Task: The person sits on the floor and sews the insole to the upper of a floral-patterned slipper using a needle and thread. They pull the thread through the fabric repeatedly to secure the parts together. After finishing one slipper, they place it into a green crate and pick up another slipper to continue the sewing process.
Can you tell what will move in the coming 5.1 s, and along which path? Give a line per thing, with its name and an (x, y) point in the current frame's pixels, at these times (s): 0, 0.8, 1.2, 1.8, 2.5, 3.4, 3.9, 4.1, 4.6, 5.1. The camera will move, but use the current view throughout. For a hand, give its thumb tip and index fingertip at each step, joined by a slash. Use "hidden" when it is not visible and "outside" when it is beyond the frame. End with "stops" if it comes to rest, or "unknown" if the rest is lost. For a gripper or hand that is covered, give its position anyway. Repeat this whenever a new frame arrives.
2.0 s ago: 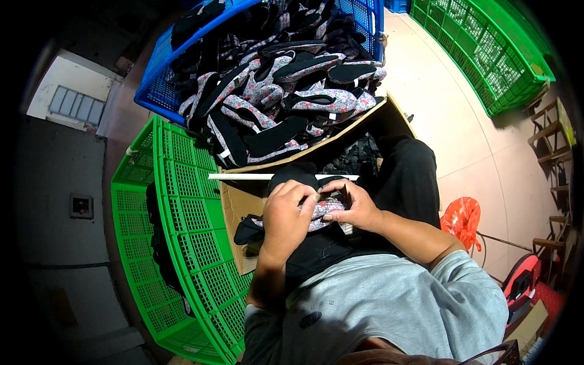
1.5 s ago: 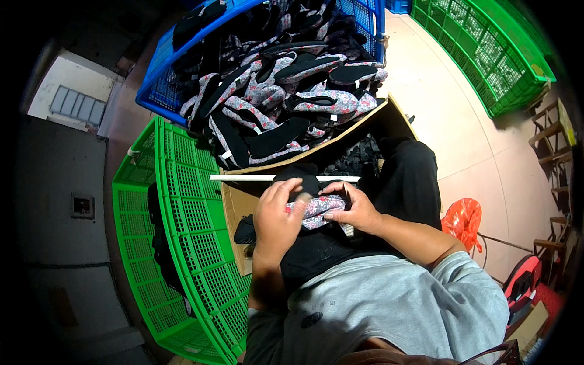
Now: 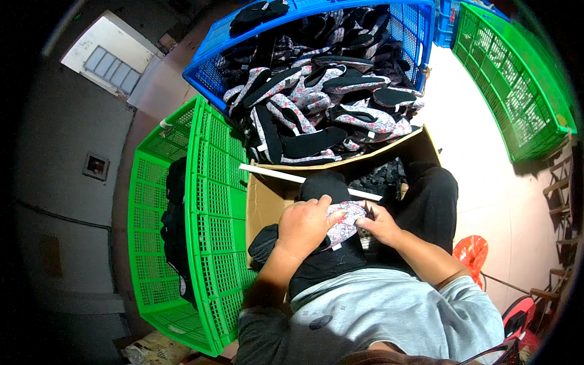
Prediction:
black slipper with floral lining: (328, 226) (405, 186) (379, 226) (345, 233) (327, 211) (324, 204) (327, 207) stops
small thread snips: (369, 211) hidden hidden (358, 226) (334, 175) (344, 190) (346, 186) (347, 185) (340, 180) (340, 181)
left hand: (342, 212)/(324, 208) (382, 181)/(389, 181) (361, 214)/(367, 214) (329, 221)/(327, 224) (329, 227)/(320, 222) (320, 219)/(317, 220) (303, 211)/(302, 204) (305, 207)/(307, 197) (325, 212)/(323, 195) (324, 196)/(323, 183)
right hand: (356, 219)/(350, 205) (420, 193)/(425, 183) (393, 239)/(389, 219) (352, 234)/(343, 215) (323, 195)/(322, 189) (326, 193)/(329, 185) (350, 196)/(353, 180) (343, 200)/(344, 185) (337, 195)/(336, 183) (342, 194)/(340, 182)

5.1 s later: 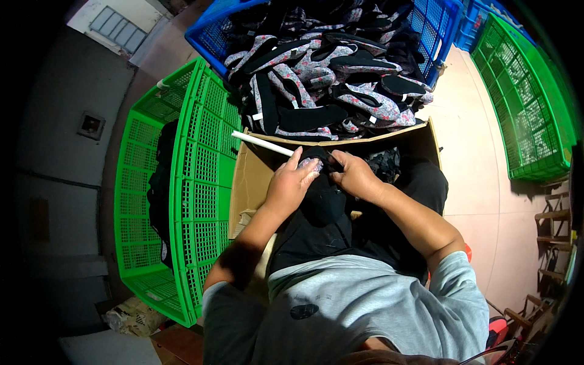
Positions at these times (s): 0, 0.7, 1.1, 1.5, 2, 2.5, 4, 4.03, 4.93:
black slipper with floral lining: (320, 187) (318, 177) (317, 181) (315, 190) (312, 193) (314, 193) (308, 186) (308, 186) (304, 191)
small thread snips: (333, 162) (330, 166) (329, 162) (342, 173) (359, 163) stops
left hand: (314, 175)/(315, 162) (306, 159)/(305, 155) (301, 168)/(304, 162) (283, 165)/(283, 153) (262, 183)/(263, 184) (267, 185)/(264, 183) (335, 193)/(329, 190) (334, 195)/(328, 192) (333, 203)/(331, 197)
right hand: (333, 177)/(332, 163) (333, 174)/(331, 166) (331, 175)/(330, 165) (336, 183)/(336, 174) (351, 162)/(345, 168) (356, 159)/(348, 169) (350, 165)/(347, 177) (349, 165)/(346, 178) (352, 163)/(346, 171)

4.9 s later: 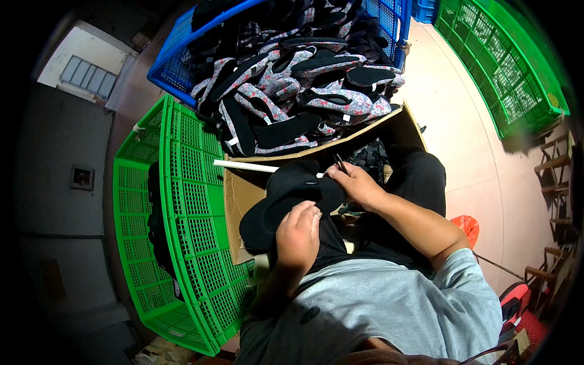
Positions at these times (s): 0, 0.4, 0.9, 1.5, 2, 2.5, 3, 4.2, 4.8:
black slipper with floral lining: (288, 208) (285, 185) (286, 183) (286, 183) (286, 182) (286, 182) (286, 181) (295, 189) (318, 129)
small thread snips: (341, 165) (369, 145) (332, 175) (327, 178) (323, 180) (322, 180) (323, 180) (343, 147) (357, 132)
left hand: (319, 214)/(316, 209) (306, 194)/(304, 191) (311, 189)/(308, 187) (311, 188)/(310, 186) (312, 189)/(310, 187) (314, 189)/(311, 187) (314, 189)/(312, 188) (332, 205)/(327, 201) (324, 191)/(320, 186)
right hand: (331, 169)/(328, 178) (359, 146)/(346, 142) (336, 180)/(330, 162) (327, 189)/(326, 172) (326, 191)/(326, 173) (325, 191)/(325, 173) (324, 191)/(324, 174) (341, 146)/(329, 161) (356, 134)/(341, 133)

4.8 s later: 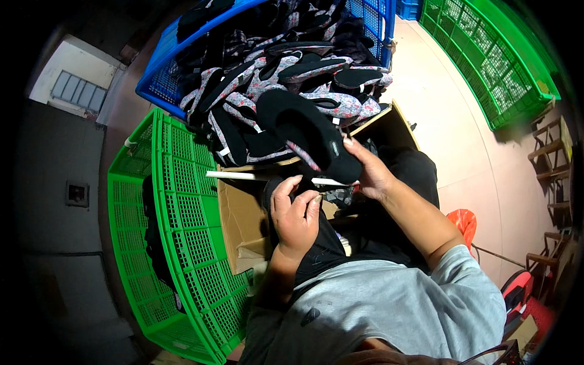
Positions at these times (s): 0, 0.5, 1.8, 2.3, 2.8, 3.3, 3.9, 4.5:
black slipper with floral lining: (308, 135) (328, 111) (277, 166) (263, 162) (294, 173) (304, 195) (299, 203) (299, 206)
small thread snips: (348, 136) hidden (335, 179) (347, 162) (366, 145) (348, 152) (348, 157) (350, 164)
left hand: (317, 197)/(314, 193) (325, 197)/(327, 189) (247, 192)/(266, 164) (229, 203)/(250, 171) (290, 222)/(272, 186) (306, 216)/(301, 204) (318, 199)/(329, 195) (327, 195)/(325, 179)
right hand: (346, 138)/(332, 138) (366, 128)/(352, 122) (324, 206)/(312, 164) (336, 167)/(323, 151) (358, 144)/(338, 134) (338, 155)/(324, 162) (336, 158)/(322, 166) (336, 165)/(324, 174)

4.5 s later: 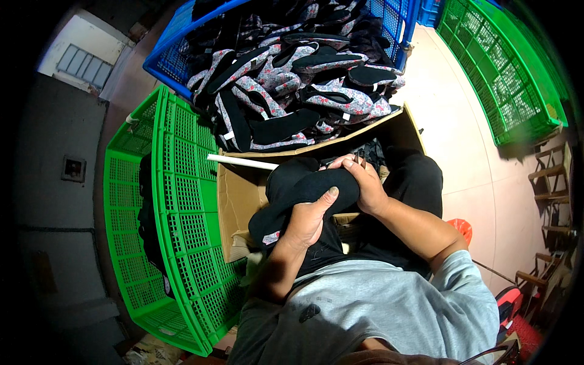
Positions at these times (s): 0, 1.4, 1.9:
black slipper with floral lining: (304, 199) (328, 200) (329, 200)
left hand: (334, 190)/(332, 174) (319, 184)/(324, 165) (322, 187)/(325, 170)
right hand: (346, 160)/(332, 168) (363, 189)/(328, 155) (354, 181)/(338, 167)

